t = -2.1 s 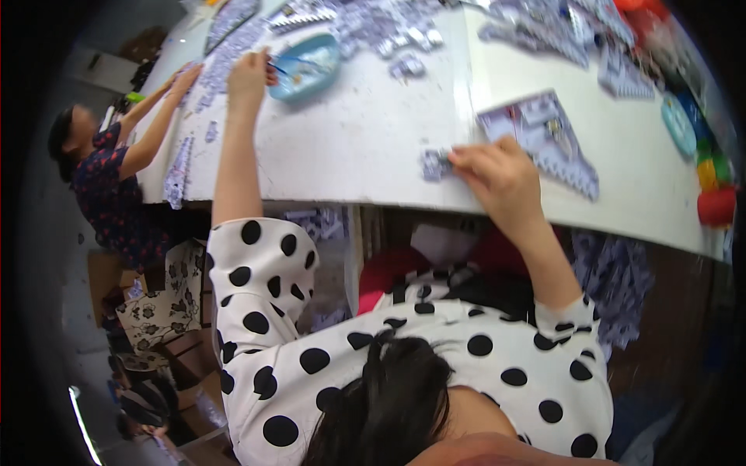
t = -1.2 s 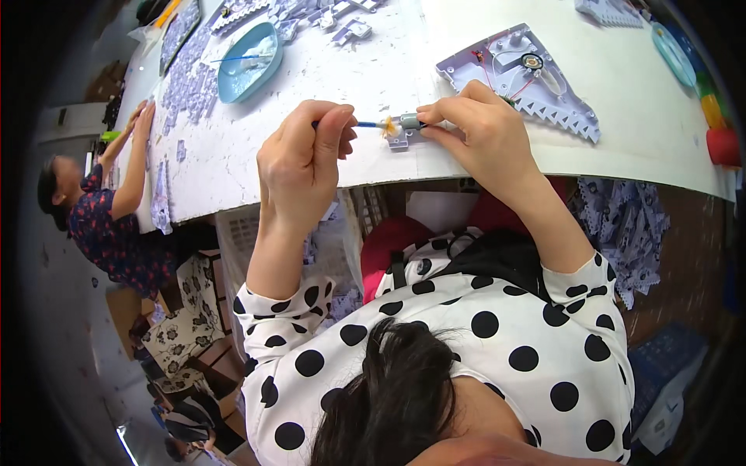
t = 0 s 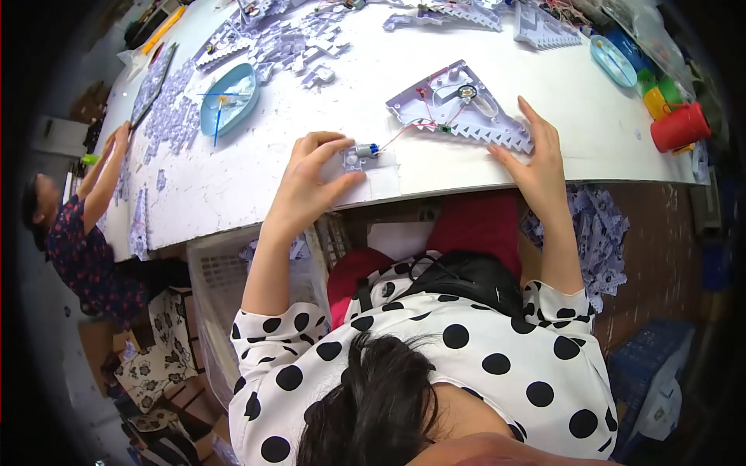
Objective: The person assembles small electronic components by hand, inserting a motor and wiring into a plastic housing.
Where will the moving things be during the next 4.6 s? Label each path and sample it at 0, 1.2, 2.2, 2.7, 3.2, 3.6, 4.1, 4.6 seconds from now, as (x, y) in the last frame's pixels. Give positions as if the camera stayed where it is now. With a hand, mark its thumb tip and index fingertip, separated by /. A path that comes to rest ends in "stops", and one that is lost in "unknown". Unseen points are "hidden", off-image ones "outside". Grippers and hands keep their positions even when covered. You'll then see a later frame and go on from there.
small metal motor: (366, 150) (366, 150) (378, 158) (377, 150) (379, 148) (380, 150) (385, 152) (382, 145)
small plastic gearbox base: (352, 160) (357, 163) (374, 169) (363, 165) (351, 168) (354, 166) (367, 167) (366, 163)
small plastic gearbox cover: (317, 77) (322, 75) (363, 152) (352, 148) (351, 151) (356, 150) (367, 154) (365, 147)
left hand: (356, 176)/(349, 141) (331, 81)/(322, 66) (360, 174)/(359, 132) (344, 179)/(343, 153) (332, 180)/(332, 157) (341, 182)/(341, 159) (351, 184)/(358, 160) (351, 178)/(357, 156)
right hand: (496, 144)/(518, 102) (410, 187)/(400, 152) (380, 148)/(367, 131) (386, 149)/(380, 129) (399, 154)/(403, 152) (401, 159)/(405, 156) (409, 162)/(411, 160) (409, 159)/(411, 157)

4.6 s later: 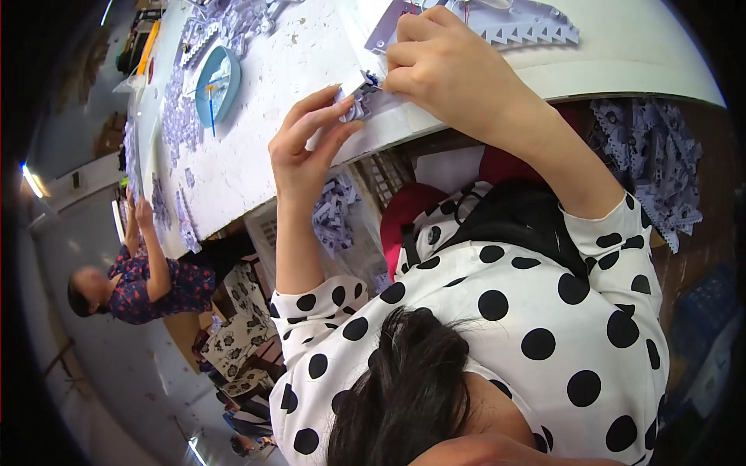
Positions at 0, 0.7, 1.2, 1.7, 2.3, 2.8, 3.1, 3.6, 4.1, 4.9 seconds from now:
triangular plastic housing with wiring: (501, 21) (501, 21) (501, 21) (501, 21) (501, 21) (501, 21) (501, 21) (501, 21) (435, 14) hidden
small plastic gearbox base: (359, 106) (356, 105) (347, 104) (337, 94) (346, 84) (343, 92) (341, 89) (370, 8) hidden hidden
small plastic gearbox cover: (351, 90) (350, 94) (338, 96) (339, 85) (348, 74) (345, 82) (343, 80) (375, 0) hidden hidden
left hand: (354, 125)/(349, 100) (347, 122)/(345, 97) (333, 122)/(331, 99) (332, 99)/(319, 74) (354, 93)/(340, 62) (351, 100)/(342, 71) (347, 96)/(335, 67) (371, 25)/outside (359, 78)/(344, 54) (320, 113)/(308, 95)
right hand: (406, 89)/(411, 85) (376, 83)/(370, 79) (361, 84)/(365, 78) (370, 90)/(344, 67) (372, 76)/(358, 60) (370, 79)/(362, 67) (369, 80)/(360, 67) (453, 46)/outside (495, 54)/(488, 0) unknown

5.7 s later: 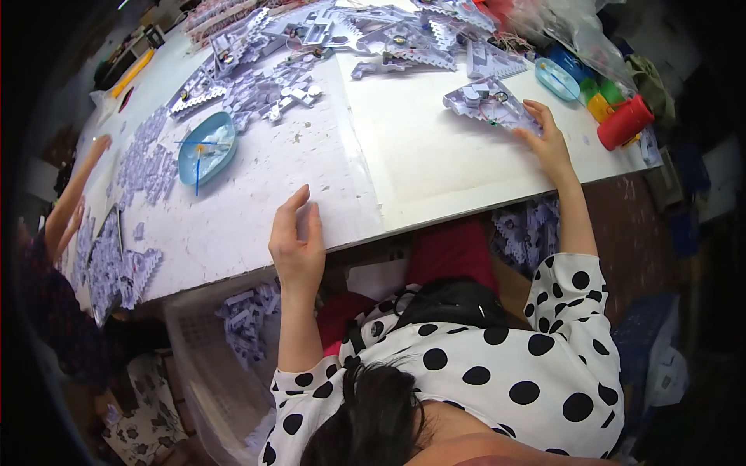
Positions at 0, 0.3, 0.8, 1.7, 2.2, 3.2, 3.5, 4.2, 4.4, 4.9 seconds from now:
triangular plastic housing with wiring: (490, 105) (512, 111) (522, 114) stops
triangular plastic housing with wiring: (414, 50) (414, 50) (409, 50) (406, 163) (389, 133) (398, 188) (387, 192) stops
small metal motor: hidden hidden hidden (427, 191) (395, 152) (402, 175) (394, 173) (352, 187) (339, 203) (321, 211)
left hand: (312, 208)/(304, 189) (314, 209)/(306, 189) (315, 207)/(309, 190) (343, 188)/(339, 170) (415, 187)/(384, 169) (377, 156)/(374, 150) (366, 154)/(365, 148) (366, 194)/(348, 171) (343, 214)/(322, 187) (326, 226)/(297, 199)
right hand: (517, 129)/(526, 102) (533, 135)/(544, 108) (428, 63)/(423, 30) (449, 184)/(441, 126) (434, 162)/(433, 103) (421, 218)/(418, 162) (392, 190)/(397, 164) (355, 173)/(365, 173) (349, 190)/(354, 189) (337, 209)/(331, 185)

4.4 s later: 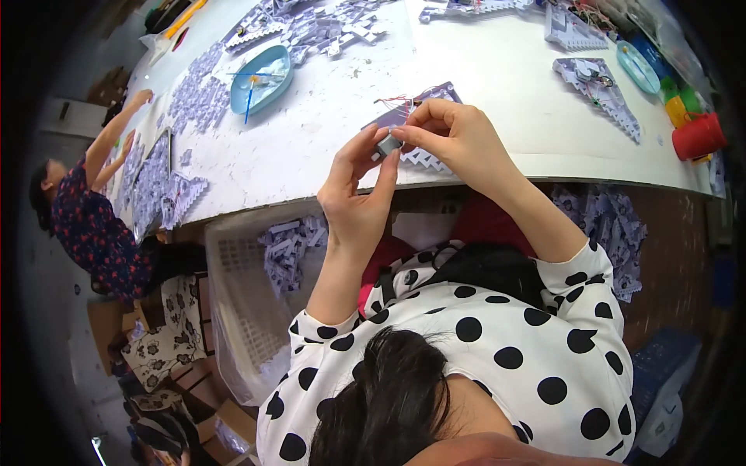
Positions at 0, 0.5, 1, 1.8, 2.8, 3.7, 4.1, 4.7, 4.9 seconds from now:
triangular plastic housing with wiring: (422, 128) (422, 128) (435, 140) (518, 97) stops
small metal motor: (388, 144) (366, 150) (436, 69) (438, 113) (441, 121) (428, 130) (422, 139) stops
small plastic gearbox base: hidden hidden hidden hidden (238, 115) (401, 138) (411, 146) stops
small plastic gearbox cover: hidden hidden hidden (326, 51) (329, 95) stops
left hand: (391, 157)/(372, 126) (371, 167)/(343, 135) (395, 167)/(385, 124) (332, 61)/(323, 40) (237, 132)/(235, 127) (395, 162)/(396, 117) (414, 166)/(407, 121) (247, 122)/(247, 100) (232, 110)/(231, 97)
right hand: (399, 132)/(407, 133) (382, 150)/(379, 125) (446, 76)/(441, 59) (449, 123)/(445, 113) (454, 133)/(447, 123) (446, 142)/(439, 132) (443, 148)/(433, 137) (443, 149)/(438, 141) (441, 150)/(436, 143)

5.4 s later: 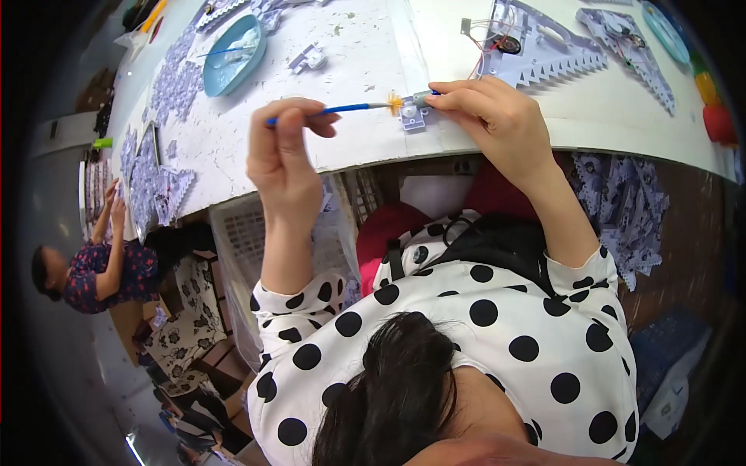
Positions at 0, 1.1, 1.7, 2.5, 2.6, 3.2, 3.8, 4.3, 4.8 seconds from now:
blue-handled brush: (338, 110) (389, 120) (264, 86) (226, 83) stops
small plastic gearbox cover: (308, 59) (308, 59) (308, 59) (324, 62) (350, 59) (403, 98) (400, 101) (409, 96) (414, 92)
left hand: (286, 114)/(310, 106) (382, 134)/(381, 124) (220, 105)/(236, 97) (332, 72)/(345, 41) (351, 72)/(365, 40) (397, 133)/(387, 119) (386, 135)/(383, 107) (390, 134)/(399, 110) (399, 131)/(408, 102)
right hand: (447, 110)/(438, 100) (448, 108)/(445, 98) (445, 109)/(444, 100) (444, 109)/(442, 101) (448, 108)/(445, 98) (441, 110)/(446, 96) (434, 109)/(443, 100) (440, 109)/(449, 101) (440, 116)/(450, 109)

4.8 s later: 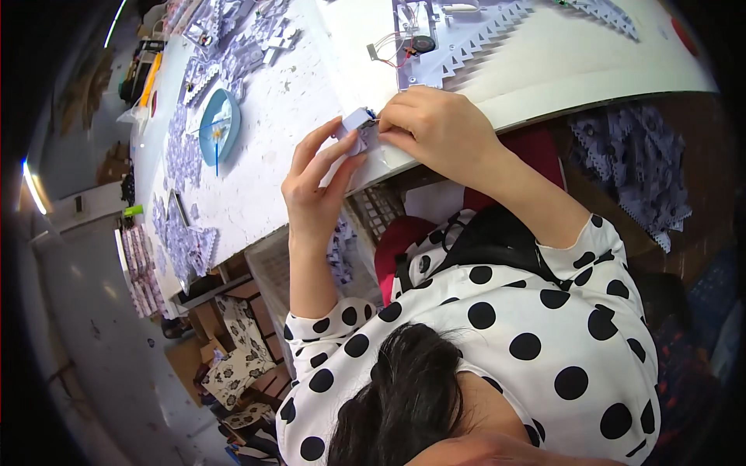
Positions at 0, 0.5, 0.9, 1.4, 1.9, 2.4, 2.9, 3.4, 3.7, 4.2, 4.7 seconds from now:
triangular plastic housing with wiring: (449, 37) (449, 37) (449, 37) (449, 37) (443, 33) (455, 27) outside stops
triangular plastic housing with wiring: hidden hidden hidden outside outside outside outside outside outside outside (405, 65)
small plastic gearbox base: (361, 140) (358, 137) (347, 119) outside hidden hidden hidden hidden hidden hidden hidden
small plastic gearbox cover: (354, 121) (353, 128) (345, 113) outside hidden hidden hidden hidden hidden hidden hidden
left hand: (358, 158)/(353, 132) (360, 150)/(352, 124) (353, 131)/(339, 108) (401, 18)/outside (342, 119)/(345, 85) (320, 143)/(314, 120) (327, 144)/(321, 121) (329, 142)/(323, 119) (331, 139)/(327, 118) (338, 141)/(332, 124) (402, 105)/(388, 83)
right hand: (386, 134)/(392, 124) (372, 128)/(358, 114) (373, 107)/(364, 100) (462, 14)/outside (495, 42)/outside (499, 56)/outside (586, 10)/outside unknown

